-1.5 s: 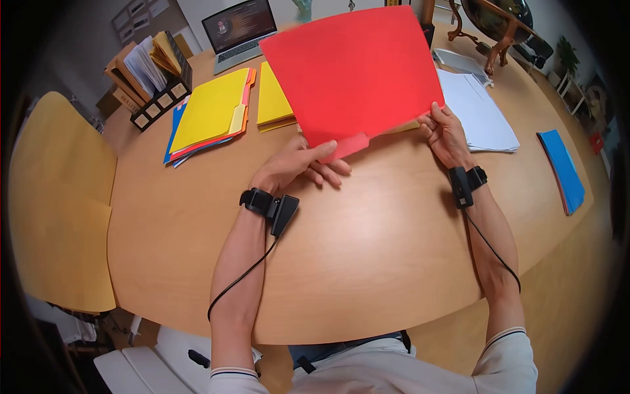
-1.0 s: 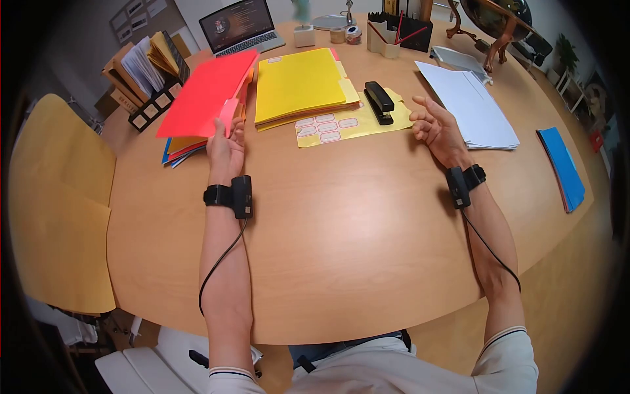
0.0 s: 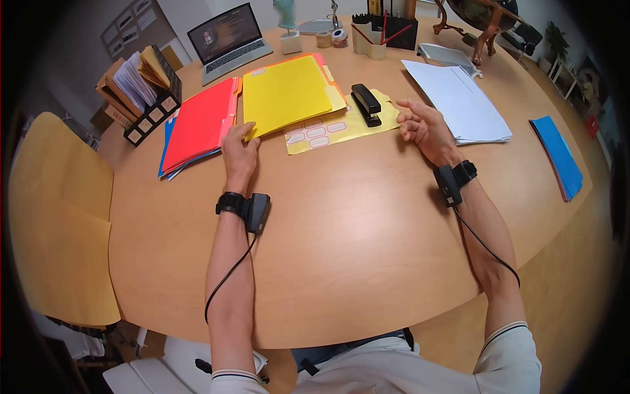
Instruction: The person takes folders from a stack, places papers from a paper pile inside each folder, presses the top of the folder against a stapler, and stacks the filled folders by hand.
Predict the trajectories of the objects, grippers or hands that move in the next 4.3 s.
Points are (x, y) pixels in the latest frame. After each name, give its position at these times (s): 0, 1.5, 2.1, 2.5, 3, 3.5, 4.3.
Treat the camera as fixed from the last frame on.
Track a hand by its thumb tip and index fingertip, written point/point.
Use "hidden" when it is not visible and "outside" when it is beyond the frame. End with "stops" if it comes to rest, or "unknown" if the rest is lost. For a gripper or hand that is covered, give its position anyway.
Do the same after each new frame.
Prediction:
yellow folder: (288, 94) (352, 120) (353, 187) (351, 178) (309, 214) (327, 215) (312, 228)
white paper sheets: hidden hidden hidden hidden hidden (454, 98) (336, 102)
left hand: (258, 139)/(253, 124) (306, 178)/(312, 145) (283, 118)/(283, 120) (292, 122)/(290, 120) (224, 125)/(242, 145) (247, 122)/(259, 148) (236, 128)/(257, 141)
right hand: (412, 102)/(398, 103) (405, 116)/(394, 109) (378, 151)/(375, 155) (379, 144)/(378, 149) (390, 119)/(401, 138) (441, 115)/(447, 113) (392, 94)/(383, 96)

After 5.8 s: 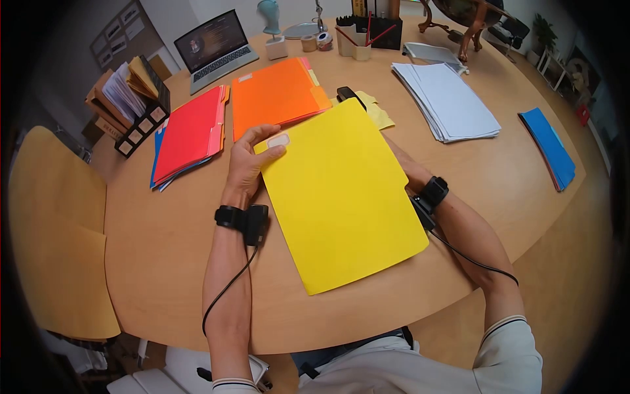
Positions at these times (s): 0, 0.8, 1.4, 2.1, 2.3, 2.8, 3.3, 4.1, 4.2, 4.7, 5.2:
yellow folder: (341, 194) (362, 209) (348, 204) (343, 198) (344, 197) (354, 202) (359, 220) (276, 72) (240, 72) (178, 133) (181, 139)
left hand: (283, 147)/(275, 129) (299, 158)/(296, 144) (287, 151)/(284, 145) (289, 143)/(281, 136) (285, 142)/(277, 136) (289, 151)/(286, 151) (303, 163)/(301, 156) (277, 131)/(292, 139) (256, 125)/(272, 131) (198, 140)/(208, 140) (242, 132)/(238, 134)
right hand: (350, 148)/(347, 137) (384, 141)/(389, 142) (379, 141)/(372, 123) (384, 136)/(362, 109) (382, 138)/(364, 106) (373, 142)/(379, 143) (383, 157)/(386, 156) (403, 97)/(387, 97) (402, 99)/(386, 99) (397, 101)/(381, 104) (395, 104)/(380, 106)

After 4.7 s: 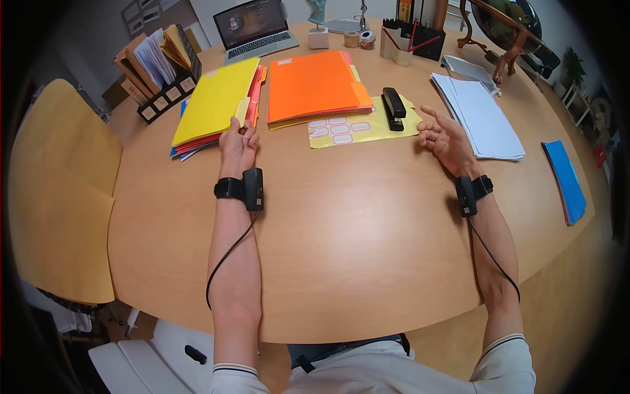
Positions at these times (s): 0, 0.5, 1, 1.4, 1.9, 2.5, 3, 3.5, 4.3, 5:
orange folder: (315, 87) (315, 87) (315, 86) (312, 87) (348, 95) (384, 151) (375, 194) (373, 188) (334, 208) (340, 208)
white paper sheets: hidden hidden hidden hidden hidden hidden hidden hidden (480, 115) (399, 99)
left hand: (232, 115)/(241, 116) (280, 113)/(274, 115) (276, 121)/(271, 115) (273, 113)/(271, 113) (309, 138)/(308, 111) (329, 163)/(337, 148) (321, 125)/(325, 123) (311, 114)/(315, 125) (274, 126)/(281, 136) (272, 115)/(279, 134)
right hand: (439, 111)/(421, 110) (436, 113)/(420, 113) (435, 115)/(420, 114) (433, 116)/(419, 116) (434, 113)/(416, 114) (427, 131)/(419, 123) (399, 157)/(397, 162) (401, 148)/(398, 155) (467, 126)/(475, 130) (420, 110)/(423, 106)

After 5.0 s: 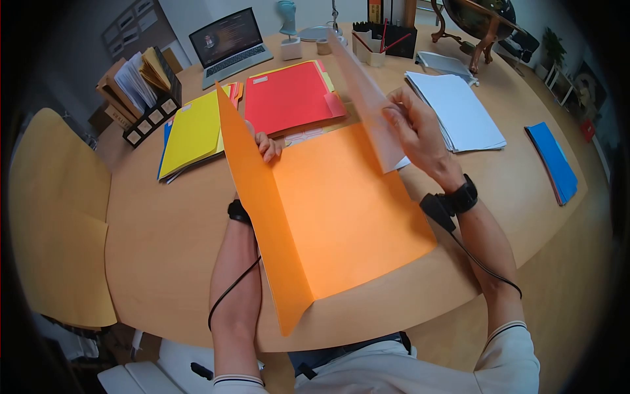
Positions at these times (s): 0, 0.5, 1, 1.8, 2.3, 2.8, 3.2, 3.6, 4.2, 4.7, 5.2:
orange folder: (320, 217) (315, 201) (312, 246) (260, 230) (275, 218) (346, 195) (341, 218) (358, 212) (360, 202) (359, 201) (361, 209)
white paper sheets: (367, 103) (364, 67) (360, 112) (335, 194) (340, 202) hidden hidden hidden hidden hidden hidden
left hand: (245, 132)/(254, 150) (229, 133)/(245, 153) (233, 135)/(247, 152) (234, 130)/(248, 152) (240, 132)/(259, 148) (283, 144)/(285, 137) (297, 163)/(300, 146) (304, 155)/(302, 138) (300, 149)/(298, 149) (299, 146)/(298, 145) (297, 152)/(296, 152)
right hand: (389, 111)/(392, 107) (410, 87)/(400, 83) (447, 72)/(427, 71) (370, 160)/(381, 165) (376, 176)/(396, 182) (376, 170)/(389, 180) (379, 142)/(382, 151) (382, 148)/(386, 138) (384, 141)/(375, 111) (386, 142)/(380, 115) (388, 145)/(391, 144)

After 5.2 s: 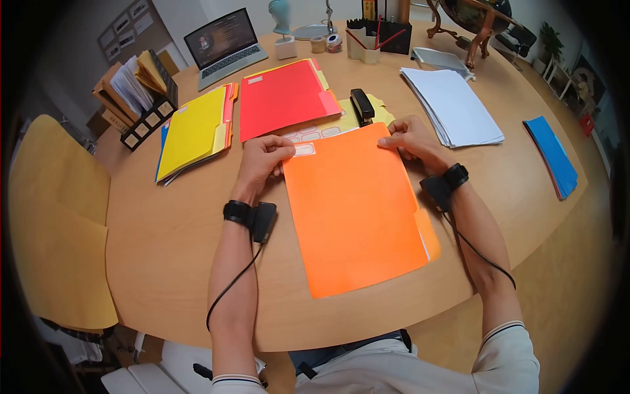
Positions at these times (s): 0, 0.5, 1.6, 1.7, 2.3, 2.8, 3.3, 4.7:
orange folder: (356, 207) (361, 210) (183, 116) (187, 128) (181, 140) stops
red folder: (285, 98) (285, 98) (285, 98) (285, 98) (285, 98) (281, 101) (277, 105) (339, 177)
left hand: (291, 151)/(290, 151) (286, 137)/(295, 135) (202, 135)/(220, 134) (201, 138)/(218, 138) (261, 135)/(255, 136) (254, 141)/(249, 133) (238, 130)/(233, 134) (264, 122)/(264, 119)
right hand: (382, 142)/(386, 140) (390, 138)/(391, 140) (408, 105)/(393, 105) (407, 106)/(393, 105) (404, 109)/(390, 110) (403, 111)/(390, 113) (402, 111)/(389, 114) (388, 163)/(379, 160)

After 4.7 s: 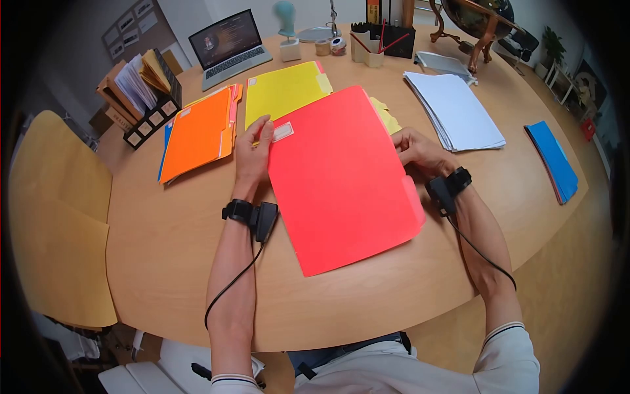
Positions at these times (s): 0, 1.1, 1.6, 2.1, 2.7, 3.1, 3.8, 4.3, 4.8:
red folder: (343, 179) (307, 213) (311, 219) (311, 218) (312, 217) (317, 215) (277, 232) (290, 212) (348, 208)
white paper sheets: hidden (457, 107) (453, 106) (450, 106) (448, 106) (400, 88) (336, 193) (349, 206) (364, 290)
left hand: (269, 123)/(269, 120) (229, 130)/(241, 149) (242, 126)/(253, 152) (245, 127)/(251, 153) (245, 122)/(253, 149) (245, 132)/(250, 151) (251, 133)/(252, 153) (244, 126)/(266, 147) (294, 162)/(295, 149)
right hand: (391, 167)/(382, 163) (416, 112)/(423, 114) (442, 119)/(450, 124) (449, 115)/(451, 131) (452, 119)/(453, 127) (418, 86)/(409, 77) (368, 153)/(379, 161) (372, 172)/(389, 178) (376, 162)/(386, 172)

